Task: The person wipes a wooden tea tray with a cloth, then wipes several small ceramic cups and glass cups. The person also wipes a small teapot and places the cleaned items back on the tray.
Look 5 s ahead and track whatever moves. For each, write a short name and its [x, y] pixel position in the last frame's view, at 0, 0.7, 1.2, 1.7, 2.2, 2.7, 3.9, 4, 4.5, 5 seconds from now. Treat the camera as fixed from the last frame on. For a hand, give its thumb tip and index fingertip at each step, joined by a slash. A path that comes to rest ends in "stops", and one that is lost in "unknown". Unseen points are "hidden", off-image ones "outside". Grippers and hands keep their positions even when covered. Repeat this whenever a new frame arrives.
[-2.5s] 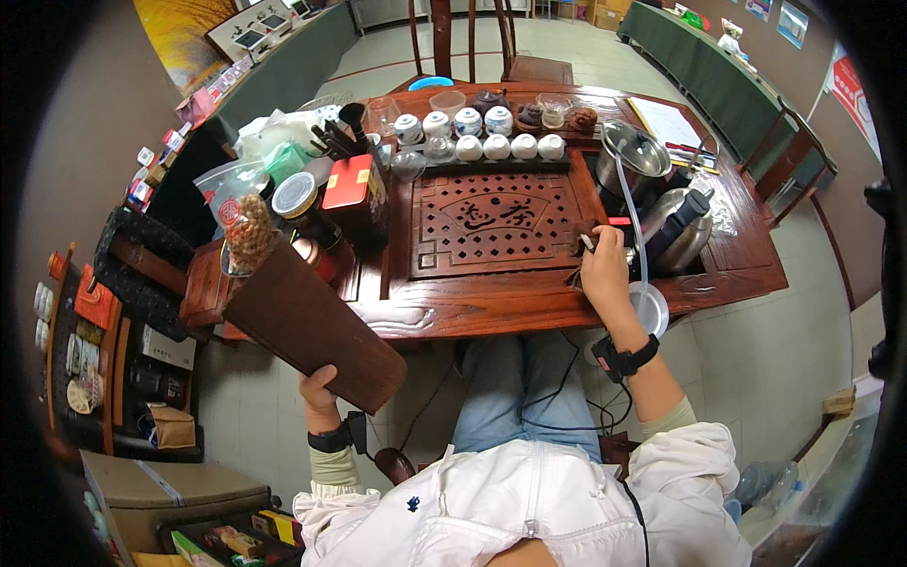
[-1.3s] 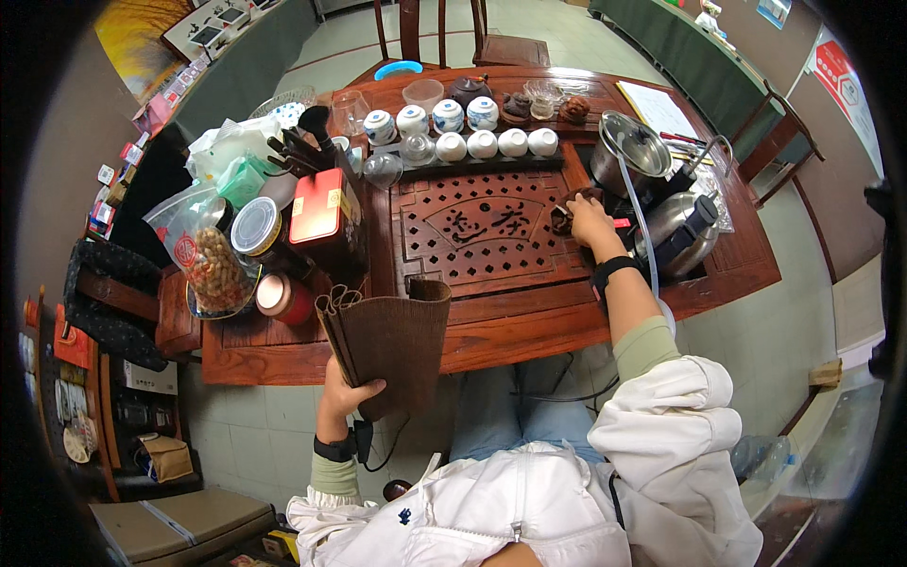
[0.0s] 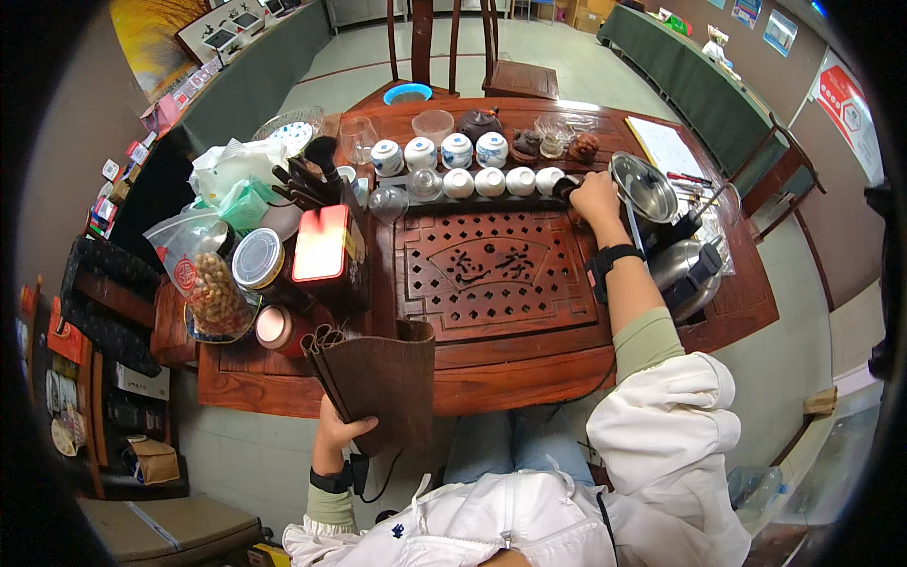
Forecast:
dark brown cloth: [570, 190] [574, 202] [572, 201] [576, 229] [564, 262] [566, 257] [551, 222] [529, 223] [551, 215] [515, 208]
right hand: [576, 194]/[586, 191] [574, 193]/[573, 181] [568, 194]/[569, 198] [578, 217]/[577, 218] [564, 246]/[553, 230] [543, 247]/[560, 222] [527, 234]/[532, 208] [513, 242]/[511, 215] [557, 197]/[570, 196] [506, 209]/[523, 201]

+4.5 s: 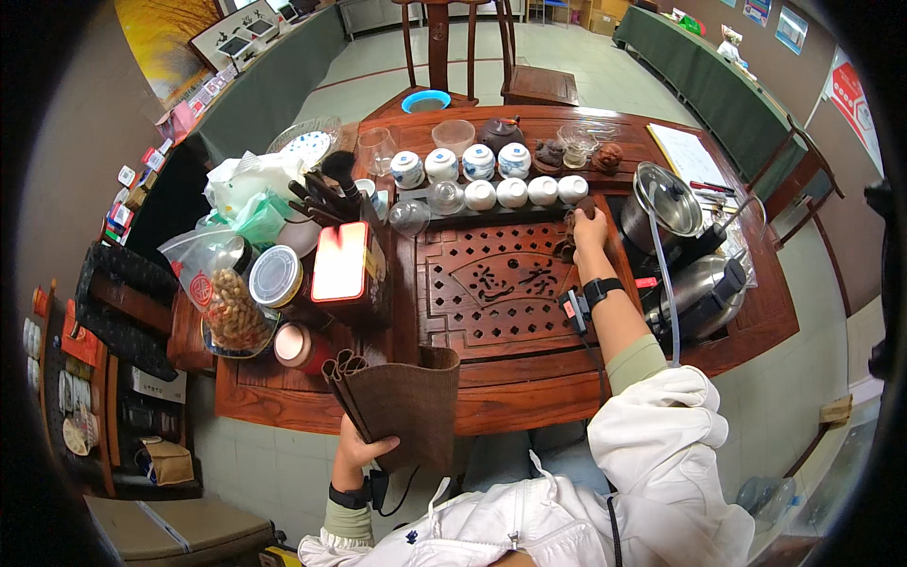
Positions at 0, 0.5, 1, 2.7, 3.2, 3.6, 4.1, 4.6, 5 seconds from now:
dark brown cloth: [574, 227] [538, 220] [539, 229] [571, 225] [572, 228] [563, 228] [478, 255] [460, 251] [437, 257]
right hand: [580, 209]/[593, 208] [528, 221]/[546, 213] [540, 222]/[547, 215] [568, 234]/[580, 214] [561, 240]/[583, 216] [555, 247]/[574, 218] [476, 260]/[483, 229] [458, 263]/[459, 233] [443, 269]/[430, 243]

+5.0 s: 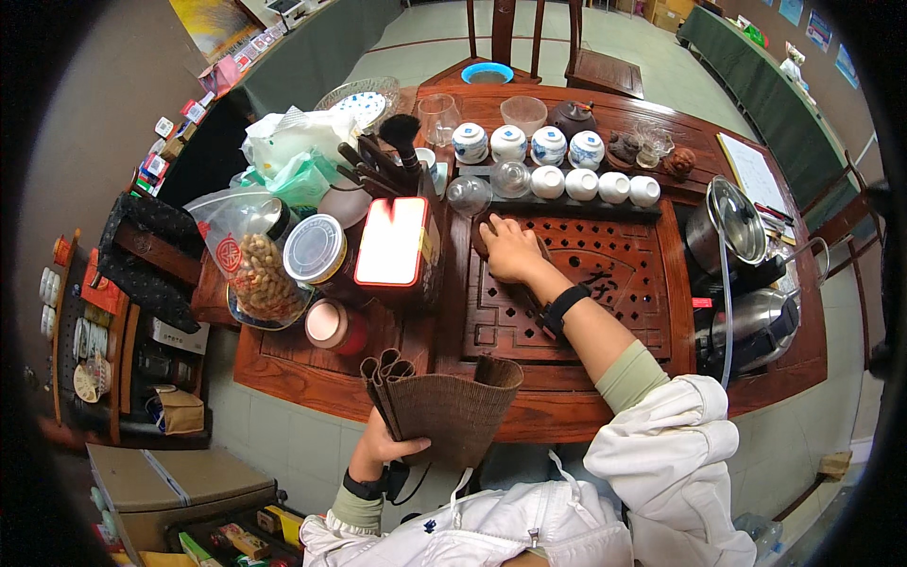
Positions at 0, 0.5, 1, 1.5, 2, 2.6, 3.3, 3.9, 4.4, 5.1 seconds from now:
folded brown bamboo mat: [446, 408] [446, 403] [442, 399] [445, 402] [409, 387] [400, 377] stops
dark brown cloth: [492, 241] [489, 251] [493, 255] [483, 266] [477, 340] [596, 293] [577, 289] [516, 272] [507, 330] [631, 283]
left hand: [426, 444]/[423, 393] [427, 441]/[423, 386] [427, 438]/[421, 380] [426, 438]/[422, 383] [407, 427]/[406, 381] [392, 420]/[396, 369] [401, 425]/[400, 380] [403, 429]/[401, 379] stops
right hand: [497, 255]/[486, 225] [508, 265]/[478, 245] [464, 267]/[458, 224] [472, 272]/[459, 242] [479, 349]/[459, 328] [596, 271]/[600, 240] [548, 276]/[546, 242] [492, 276]/[483, 244] [512, 340]/[472, 321] [627, 282]/[616, 261]

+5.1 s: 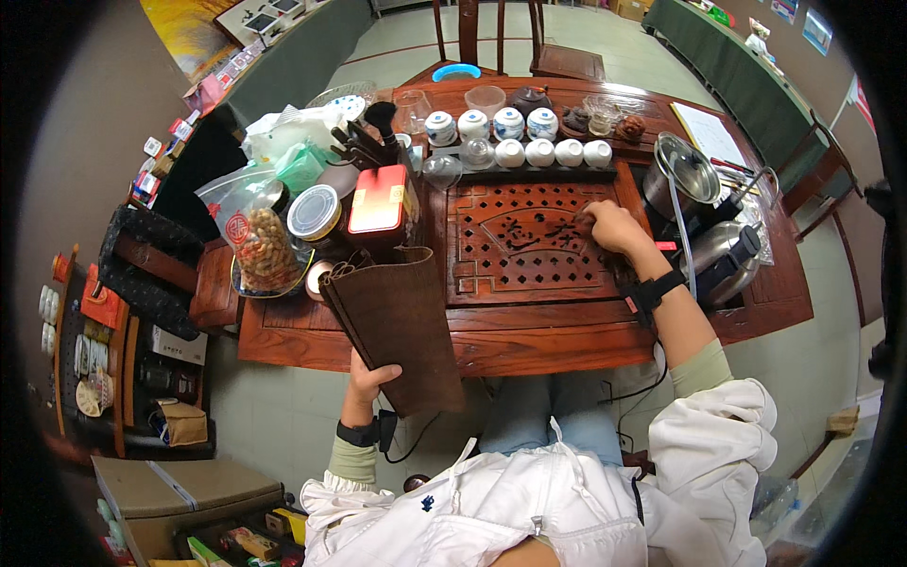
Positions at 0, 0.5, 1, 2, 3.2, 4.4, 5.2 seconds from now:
dark brown cloth: [595, 234] [616, 253] [547, 241] [572, 250] [479, 282] [631, 264] [633, 278]
right hand: [590, 233]/[580, 217] [592, 236]/[603, 211] [534, 235]/[521, 207] [573, 257]/[552, 226] [491, 306]/[459, 288] [623, 261]/[621, 243] [633, 297]/[622, 272]

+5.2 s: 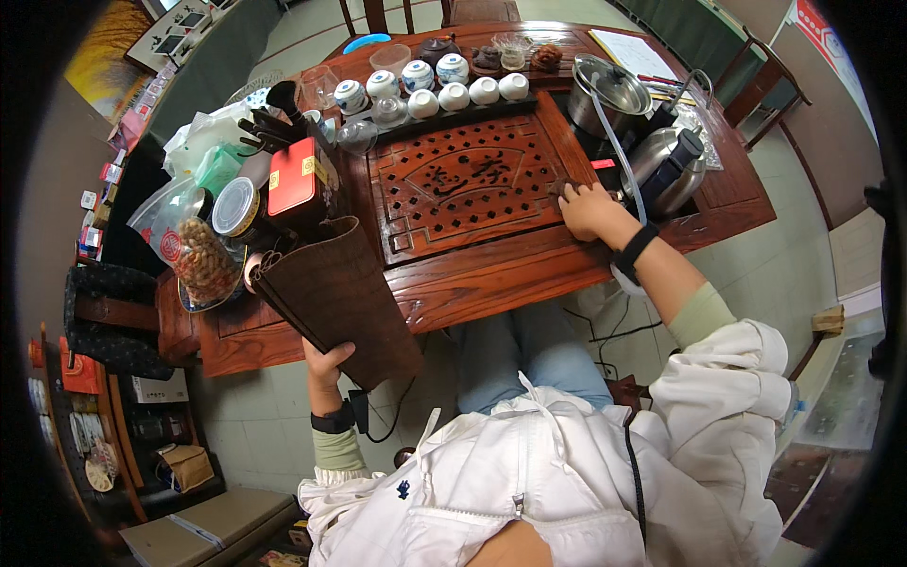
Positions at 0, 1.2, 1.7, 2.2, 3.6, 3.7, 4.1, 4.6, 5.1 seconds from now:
folded brown bamboo mat: [337, 303] [335, 302] [344, 301] [343, 300] [303, 317] stops
dark brown cloth: [575, 203] [489, 262] [594, 228] [605, 220] [519, 258] [495, 257] [426, 236] [423, 220] [434, 266]
left hand: [346, 348]/[337, 307] [344, 346]/[335, 303] [349, 346]/[341, 304] [350, 348]/[342, 303] [318, 357]/[314, 323] [319, 358]/[314, 323] [322, 360]/[316, 325] stops
right hand: [580, 221]/[563, 199] [487, 270]/[470, 276] [583, 228]/[581, 229] [595, 221]/[596, 218] [509, 251]/[477, 247] [490, 256]/[455, 256] [418, 219]/[385, 219] [401, 220]/[387, 201] [419, 251]/[402, 270]

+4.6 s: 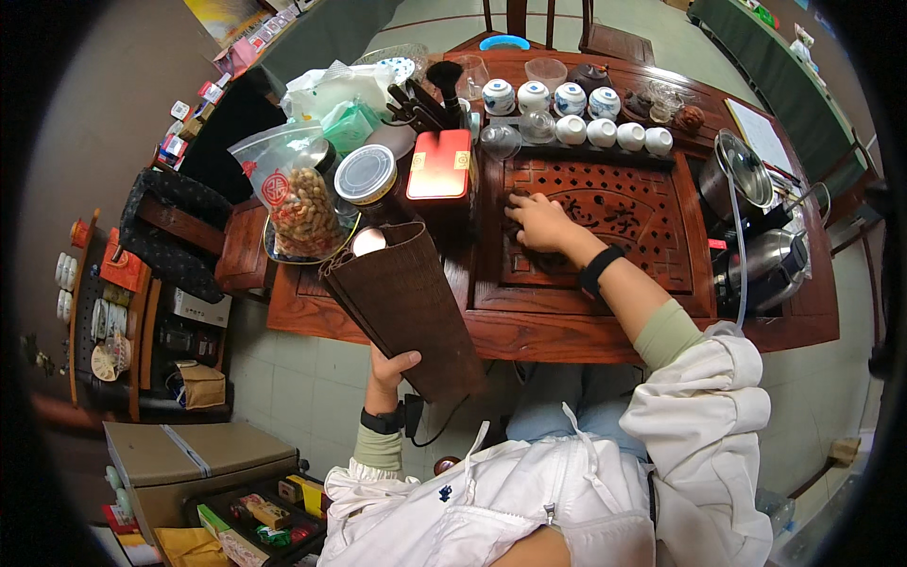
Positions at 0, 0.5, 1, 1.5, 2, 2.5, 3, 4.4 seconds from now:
folded brown bamboo mat: [404, 309] [408, 308] [410, 315] [411, 313] [419, 309] [412, 301] [415, 300] [324, 381]
dark brown cloth: [540, 244] [546, 296] [511, 211] [511, 223] [521, 306] [567, 304] [569, 313] [540, 337]
left hand: [412, 355]/[412, 315] [415, 351]/[413, 310] [418, 355]/[411, 312] [418, 357]/[414, 316] [423, 350]/[418, 302] [418, 342]/[416, 300] [420, 343]/[416, 300] [333, 404]/[338, 366]
right hand: [519, 237]/[509, 213] [536, 278]/[513, 289] [490, 213]/[493, 174] [498, 226]/[488, 208] [500, 298]/[475, 300] [540, 293]/[538, 294] [540, 305]/[519, 294] [495, 330]/[504, 298]

